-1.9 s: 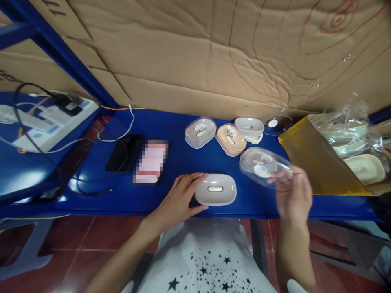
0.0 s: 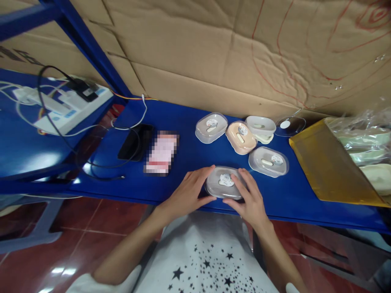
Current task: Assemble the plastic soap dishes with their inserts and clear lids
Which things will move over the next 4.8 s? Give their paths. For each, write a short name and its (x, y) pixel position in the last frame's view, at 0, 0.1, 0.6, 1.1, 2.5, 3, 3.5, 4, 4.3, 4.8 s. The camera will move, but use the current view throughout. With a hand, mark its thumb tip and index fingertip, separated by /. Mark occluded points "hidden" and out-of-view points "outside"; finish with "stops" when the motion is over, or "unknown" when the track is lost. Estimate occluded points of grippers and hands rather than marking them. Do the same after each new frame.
grey slotted soap dish: (224, 185) (223, 185) (224, 185) (209, 163) (205, 147) stops
grey slotted soap dish: (260, 125) (260, 125) (260, 125) (260, 125) (260, 125) (259, 128) (243, 153) (223, 174) stops
clear lid with sticker: (225, 181) (225, 181) (225, 182) (211, 161) (205, 144) stops
cream soap dish tray: (264, 138) (264, 138) (264, 138) (264, 138) (239, 167) (221, 179) (222, 178) (223, 176) (220, 176) hidden
left hand: (215, 197)/(215, 166) (216, 197)/(217, 168) (214, 196)/(221, 174) (207, 179)/(216, 168) (221, 192)/(227, 169) (212, 189)/(220, 176) (211, 188)/(214, 162) (209, 188)/(216, 169) stops
right hand: (225, 198)/(233, 176) (225, 198)/(232, 176) (227, 201)/(228, 179) (220, 179)/(220, 154) (250, 182)/(246, 180) (261, 138)/(260, 133) (255, 171)/(251, 161) (234, 193)/(224, 185) (231, 195)/(222, 186) (275, 125)/(279, 130)

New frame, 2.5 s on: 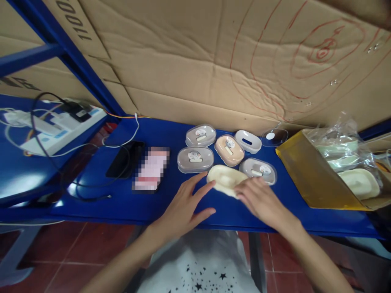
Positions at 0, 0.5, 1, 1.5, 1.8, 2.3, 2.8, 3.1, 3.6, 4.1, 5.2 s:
grey slotted soap dish: (248, 142) (245, 140) (229, 166) (211, 188) (209, 188) (210, 190) (209, 189) (204, 190) (202, 190) (205, 191) (222, 200)
clear lid with sticker: (274, 137) (274, 137) (274, 137) (274, 137) (274, 137) (274, 137) (271, 153) (211, 189) (206, 185) (208, 188) (223, 198)
cream soap dish tray: (227, 180) (212, 193) (212, 191) (213, 190) (211, 189) hidden hidden hidden hidden hidden hidden
left hand: (211, 207)/(215, 183) (203, 204)/(211, 190) (201, 203)/(204, 176) (200, 203)/(206, 183) (201, 203)/(206, 187) (202, 201)/(206, 186) (203, 205)/(204, 180) (203, 210)/(203, 181) (199, 201)/(203, 182) (201, 204)/(209, 187) (202, 206)/(208, 185)
right hand: (238, 194)/(235, 193) (249, 149)/(248, 145) (243, 183)/(238, 174) (225, 206)/(214, 199) (222, 209)/(211, 200) (261, 137)/(265, 142) (274, 171)/(275, 171) (233, 201)/(229, 206) (216, 206)/(217, 188) (217, 207)/(216, 191) (229, 213)/(232, 193)

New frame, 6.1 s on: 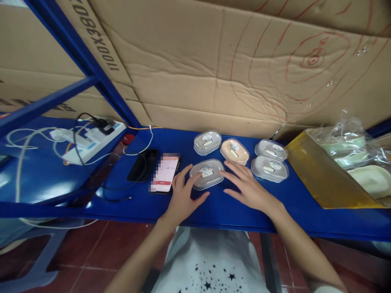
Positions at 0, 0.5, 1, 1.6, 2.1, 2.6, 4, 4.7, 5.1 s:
grey slotted soap dish: (206, 176) (214, 184) (212, 180) (225, 166) (223, 170) stops
grey slotted soap dish: (269, 169) (269, 169) (269, 169) (269, 169) (269, 169) (269, 169) (269, 169) (269, 169) (267, 182)
grey slotted soap dish: (207, 143) (207, 143) (207, 143) (207, 143) (210, 143) (208, 145) (204, 127) (194, 139) (194, 139)
peach slotted soap dish: (235, 151) (235, 151) (235, 151) (235, 151) (234, 148) (236, 151) (248, 135) (245, 142) (245, 142)
clear lid with sticker: (206, 173) (217, 162) stops
clear lid with sticker: (271, 166) (271, 166) (271, 166) (271, 166) (271, 166) (271, 166) (271, 166) (271, 166) (269, 178)
clear lid with sticker: (207, 139) (207, 139) (207, 139) (207, 139) (208, 139) (197, 134) (179, 140) stops
clear lid with sticker: (235, 147) (235, 147) (235, 147) (235, 147) (236, 143) (246, 139) (242, 139) hidden hidden
left hand: (204, 190)/(201, 175) (206, 191)/(202, 172) (207, 193)/(205, 173) (208, 203)/(211, 203) (210, 158)/(211, 149) (203, 139)/(198, 132) (204, 133)/(202, 132) (219, 156)/(219, 151) (225, 208)/(228, 200)
right hand: (228, 188)/(221, 172) (225, 175)/(225, 164) (215, 193)/(211, 185) (224, 175)/(222, 170) (234, 151)/(236, 139) (242, 144)/(239, 140) (249, 139)/(247, 134) (261, 164)/(258, 152) (258, 174)/(258, 153)

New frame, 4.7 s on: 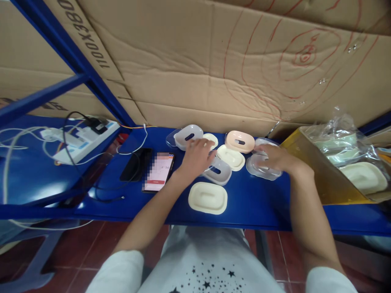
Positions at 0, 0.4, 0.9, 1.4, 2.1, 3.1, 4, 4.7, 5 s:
grey slotted soap dish: (263, 168) (258, 180) (251, 179) (251, 174) (216, 141) (223, 143) stops
grey slotted soap dish: (266, 145) (266, 145) (266, 145) (266, 145) (266, 145) (261, 159) (260, 160) (263, 149) (263, 149)
clear lid with sticker: (263, 164) (259, 176) (209, 158) stops
clear lid with sticker: (268, 143) (268, 143) (268, 143) (268, 143) (268, 143) (264, 155) (262, 145) hidden hidden
left hand: (213, 154)/(212, 149) (218, 206)/(221, 198) (216, 204)/(218, 201) (216, 203)/(218, 203) (214, 204)/(218, 203) (216, 204)/(218, 204) (215, 205)/(218, 204) (208, 215)/(212, 197) (195, 214)/(204, 197)
right hand: (255, 162)/(252, 150) (252, 171)/(251, 151) (237, 164)/(238, 151) (254, 188)/(248, 175) (218, 151)/(215, 145) (261, 161)/(262, 151) (264, 164)/(261, 159) (242, 195)/(237, 183) (251, 202)/(247, 193)

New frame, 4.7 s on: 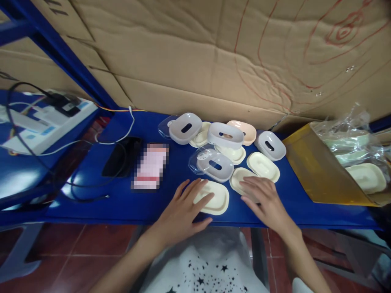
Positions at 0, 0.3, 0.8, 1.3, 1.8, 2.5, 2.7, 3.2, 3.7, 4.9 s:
grey slotted soap dish: (215, 164) (215, 164) (215, 164) (215, 164) (215, 172) (206, 198) (206, 199) (206, 199) (208, 196) (208, 196)
clear lid with sticker: (202, 159) (202, 159) (202, 159) (202, 159) (202, 159) (202, 159) (202, 159) (201, 159) (200, 173) (207, 192)
cream soap dish tray: (246, 182) (249, 184) (232, 199) (252, 186) (252, 191) stops
left hand: (209, 214)/(214, 197) (195, 214)/(204, 196) (206, 216)/(211, 192) (193, 210)/(201, 189) (197, 212)/(197, 183) (198, 216)/(203, 190) (199, 217)/(204, 191) (195, 182)/(198, 162) (196, 189)/(196, 168) (198, 213)/(203, 188)
right hand: (246, 194)/(241, 182) (254, 200)/(250, 192) (243, 218)/(236, 212) (253, 201)/(245, 191) (228, 185)/(219, 179) (222, 219)/(209, 212) (221, 219)/(210, 213) (217, 219)/(210, 210) (221, 213)/(221, 199) (221, 211)/(213, 198)

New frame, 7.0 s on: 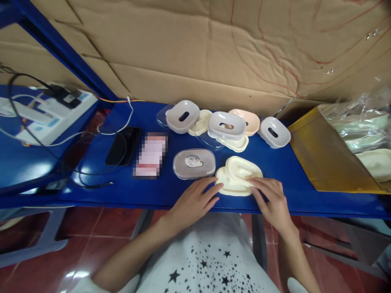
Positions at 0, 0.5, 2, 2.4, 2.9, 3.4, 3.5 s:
grey slotted soap dish: (227, 125) (227, 125) (230, 188) (225, 186) (223, 183) (221, 185) (221, 185)
clear lid with sticker: (210, 141) (210, 141) (210, 141) (212, 134) (231, 170) (222, 182) (222, 182)
cream soap dish tray: (244, 171) (261, 159) stops
left hand: (216, 196)/(222, 187) (217, 199)/(218, 195) (218, 202)/(220, 190) (215, 200)/(215, 191) (213, 196)/(212, 170) stops
right hand: (254, 188)/(249, 182) (256, 168)/(250, 161) (242, 186)/(234, 175) (210, 145)/(212, 126) (238, 185)/(237, 161) (229, 200)/(220, 180) (228, 200)/(219, 181)

